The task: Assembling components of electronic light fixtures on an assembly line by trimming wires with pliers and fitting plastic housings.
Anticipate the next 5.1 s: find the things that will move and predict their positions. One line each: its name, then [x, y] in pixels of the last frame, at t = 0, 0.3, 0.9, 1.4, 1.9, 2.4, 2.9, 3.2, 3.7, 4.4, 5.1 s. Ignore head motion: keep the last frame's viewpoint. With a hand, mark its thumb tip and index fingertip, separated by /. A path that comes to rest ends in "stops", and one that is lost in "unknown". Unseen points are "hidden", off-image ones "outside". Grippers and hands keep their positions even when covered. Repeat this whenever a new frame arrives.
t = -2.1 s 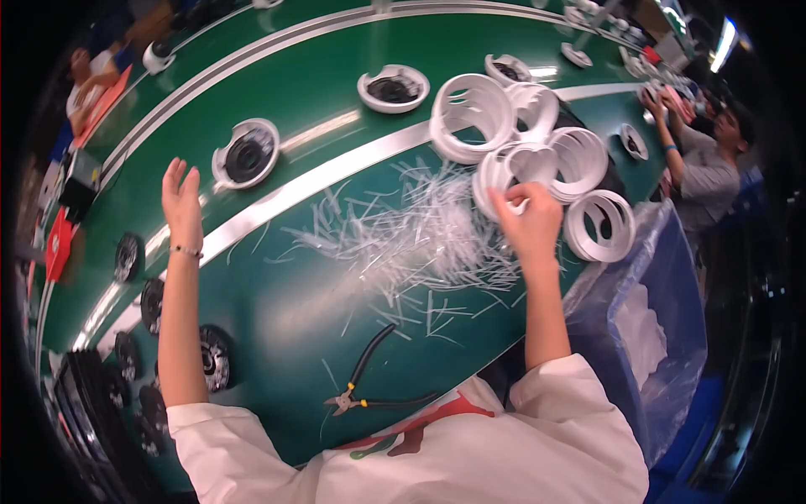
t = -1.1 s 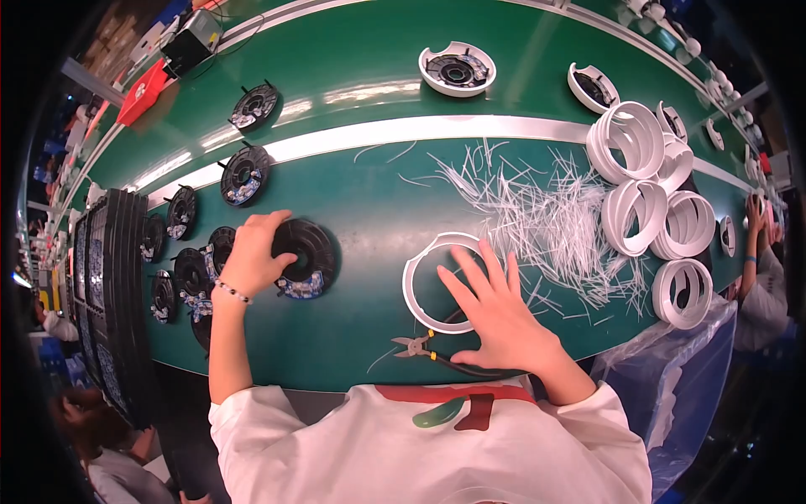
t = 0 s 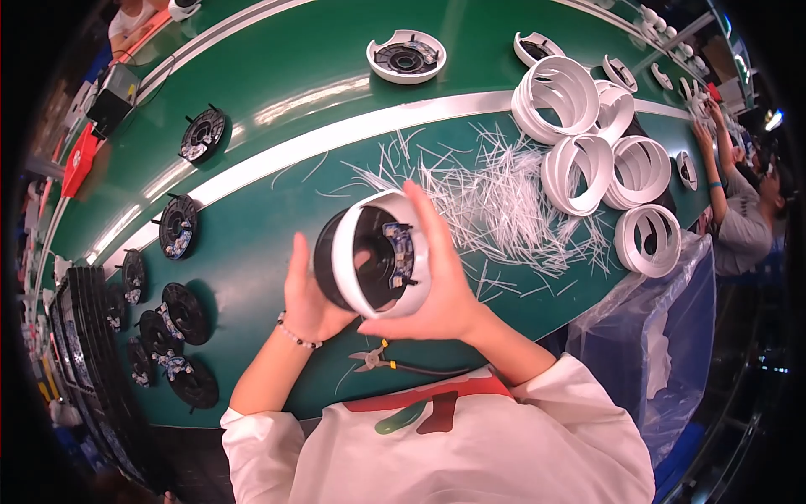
white plastic housing ring: [382, 255] [375, 259] [365, 255] [353, 176] [420, 51] [514, 59] stops
black disc with circuit board: [364, 258] [362, 261] [364, 256] [357, 177] [418, 49] [513, 59] stops
white plastic housing ring: [579, 173] [579, 173] [579, 173] [579, 173] [586, 168] [582, 187] [383, 272] [382, 292] [395, 191] [397, 209] [380, 221]
black disc with circuit board: [204, 134] [204, 134] [204, 134] [204, 134] [204, 134] [237, 127] [229, 102] [266, 127] [346, 179] [338, 243] [349, 239]
left hand: [305, 236]/[365, 214] [311, 234]/[362, 215] [319, 275]/[358, 215] [322, 155]/[358, 138] [363, 46]/[351, 48] [297, 85]/[280, 78] [283, 103]/[280, 92] [288, 152]/[276, 127] [361, 212]/[343, 174] [355, 170]/[396, 172] [361, 195]/[397, 166]
right hand: [369, 315]/[425, 186] [358, 329]/[409, 194] [342, 323]/[390, 191] [383, 247]/[465, 146] [570, 176]/[576, 169] [571, 214]/[585, 202] [405, 338]/[396, 328] [393, 349]/[369, 279] [371, 252]/[447, 150] [384, 262]/[427, 154] [368, 273]/[413, 161]

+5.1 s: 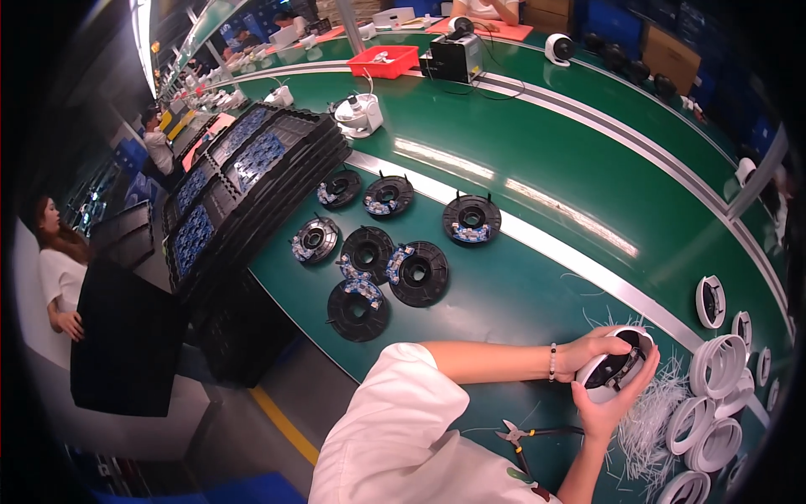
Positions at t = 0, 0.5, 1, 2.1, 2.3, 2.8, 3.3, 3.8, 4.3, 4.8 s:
white plastic housing ring: [617, 363] [644, 351] [648, 355] [670, 262] [701, 279] stops
black disc with circuit board: [615, 362] [635, 352] [640, 356] [670, 262] [701, 280] stops
white plastic housing ring: [690, 425] [690, 425] [690, 425] [684, 416] [686, 421] [575, 401] [552, 398] [649, 357] [627, 330] [623, 333]
black disc with circuit board: [471, 219] [471, 219] [471, 219] hidden hidden [459, 208] [488, 231] [614, 263] [625, 325] [631, 330]
left hand: [628, 343]/[643, 341] [625, 345]/[635, 321] [620, 353]/[628, 320] [610, 192]/[614, 201] [608, 189]/[605, 187] [423, 203]/[442, 178] [469, 217]/[464, 201] [577, 245]/[575, 240] [611, 316]/[628, 289] [608, 281]/[631, 280]
right hand: [578, 383]/[654, 347] [575, 373]/[663, 343] [574, 372]/[659, 345] [661, 419]/[669, 418] [671, 422]/[673, 424] [535, 445]/[545, 442] [514, 434]/[560, 371] [630, 379]/[678, 341] [590, 358]/[671, 323] [580, 370]/[675, 320]

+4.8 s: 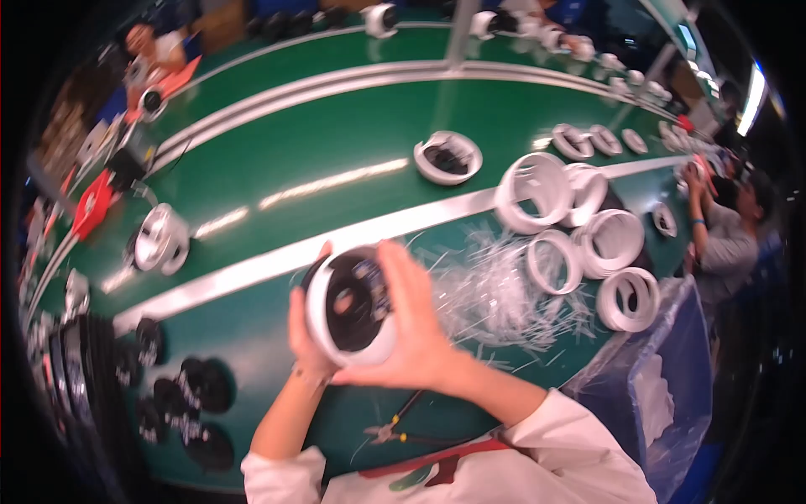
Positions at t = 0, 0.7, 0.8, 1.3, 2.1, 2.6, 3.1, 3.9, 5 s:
yellow and black cutting pliers: [395, 431] [395, 431] [395, 431] [395, 431] [395, 431] [395, 431] [395, 431] [397, 368] [341, 107]
white plastic housing ring: [353, 306] [332, 306] [331, 310] [389, 280] [356, 196] [419, 241] [377, 194] [350, 169] [350, 169]
black disc with circuit board: [350, 302] [333, 306] [332, 310] [383, 280] [356, 197] [420, 235] [377, 195] [350, 169] [350, 169]
left hand: [289, 285]/[330, 245] [285, 313]/[321, 241] [296, 321]/[319, 244] [318, 263]/[343, 231] [317, 182]/[323, 180] [384, 203]/[392, 196] [327, 175]/[345, 171] [239, 185]/[238, 171] [272, 132]/[274, 130]
right hand: [347, 372]/[393, 244] [327, 365]/[369, 237] [324, 365]/[370, 240] [350, 342]/[402, 241] [505, 285]/[525, 254] [460, 191]/[443, 214] [410, 371]/[417, 305] [447, 357]/[420, 325] [375, 119]/[373, 95]

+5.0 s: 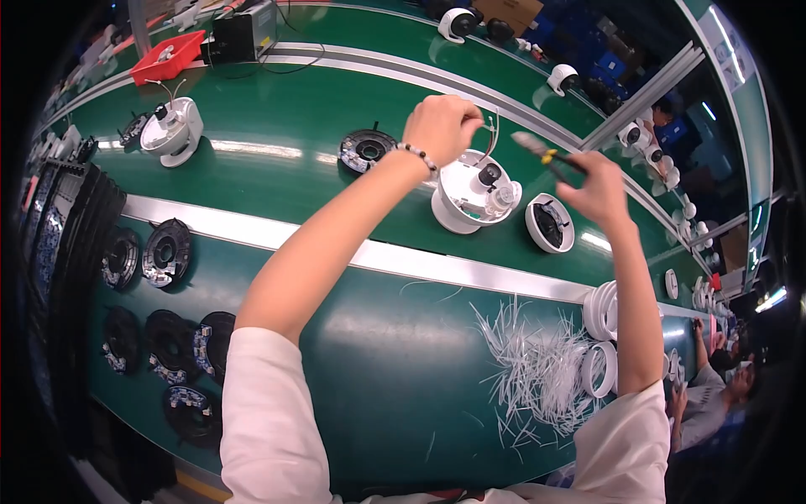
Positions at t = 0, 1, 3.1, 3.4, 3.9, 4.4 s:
yellow and black cutting pliers: [548, 155] [409, 459] stops
white plastic housing ring: [600, 369] [600, 369] [489, 369] [470, 373] [471, 370] [462, 381]
black disc with circuit board: [365, 151] [423, 227] [512, 384] [497, 385] [492, 381] [480, 388]
left hand: [475, 126]/[474, 125] [394, 229]/[392, 215] [450, 347]/[482, 339] [446, 323]/[481, 329] [438, 317]/[487, 325] [430, 313]/[480, 338]
right hand: [564, 185]/[570, 161] [453, 452]/[471, 413] [464, 415]/[548, 341] [446, 424]/[533, 343] [443, 418]/[526, 337] [446, 426]/[511, 345]

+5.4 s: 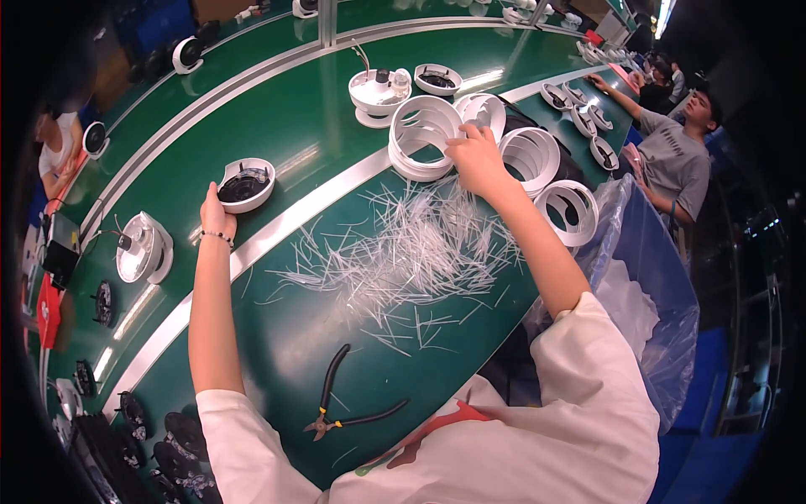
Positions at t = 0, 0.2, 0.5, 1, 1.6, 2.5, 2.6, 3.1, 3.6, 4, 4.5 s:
white plastic housing ring: [246, 185] [326, 131] stops
black disc with circuit board: [244, 184] [325, 131] stops
white plastic housing ring: [480, 116] [474, 116] [429, 142] [315, 382] [330, 373] [309, 288] [306, 292] [288, 307] [318, 284] [329, 286] [301, 287]
black disc with circuit board: [185, 431] [185, 431] [185, 431] [189, 392] [221, 263] [300, 296] [296, 298] [294, 294] [331, 278] [338, 284] [309, 284]
left hand: [213, 178]/[223, 180] [201, 186]/[191, 192] [145, 356]/[139, 335] [186, 386]/[177, 376] [186, 280]/[190, 260] [256, 274]/[296, 253] [251, 280]/[289, 255] [239, 289]/[267, 259] [240, 276]/[291, 245] [237, 272]/[292, 252] [222, 299]/[259, 271]
right hand: [464, 164]/[454, 156] [459, 158]/[456, 152] [435, 199]/[430, 192] [359, 421]/[320, 404] [367, 404]/[291, 338] [314, 349]/[341, 224] [316, 351]/[337, 224] [307, 357]/[294, 240] [316, 346]/[328, 226] [329, 345]/[328, 231] [285, 356]/[341, 235]

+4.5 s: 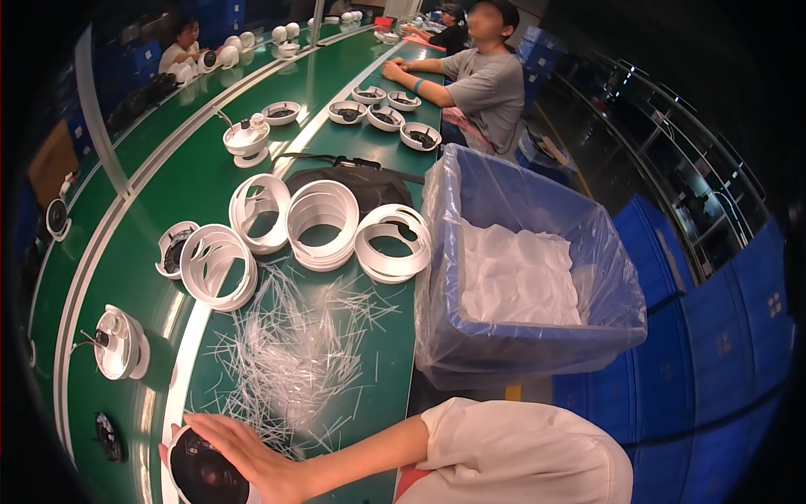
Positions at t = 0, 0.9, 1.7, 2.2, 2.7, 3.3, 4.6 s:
yellow and black cutting pliers: hidden [301, 467] [88, 173] [105, 287] [113, 239] [140, 225] [94, 242]
white plastic housing ring: [210, 469] [134, 483] [114, 440] stops
black disc with circuit board: [209, 469] [134, 486] [114, 450] stops
black disc with circuit board: [108, 436] [108, 436] [108, 436] [108, 436] [107, 344] [122, 343] [169, 391]
left hand: [179, 495]/[186, 457] [132, 463]/[126, 458] unknown
right hand: outside/[194, 430] [343, 498]/[292, 490] [123, 253]/[119, 222] [146, 301]/[142, 268] [152, 217]/[128, 200] [154, 204]/[145, 199] [126, 203]/[103, 199]

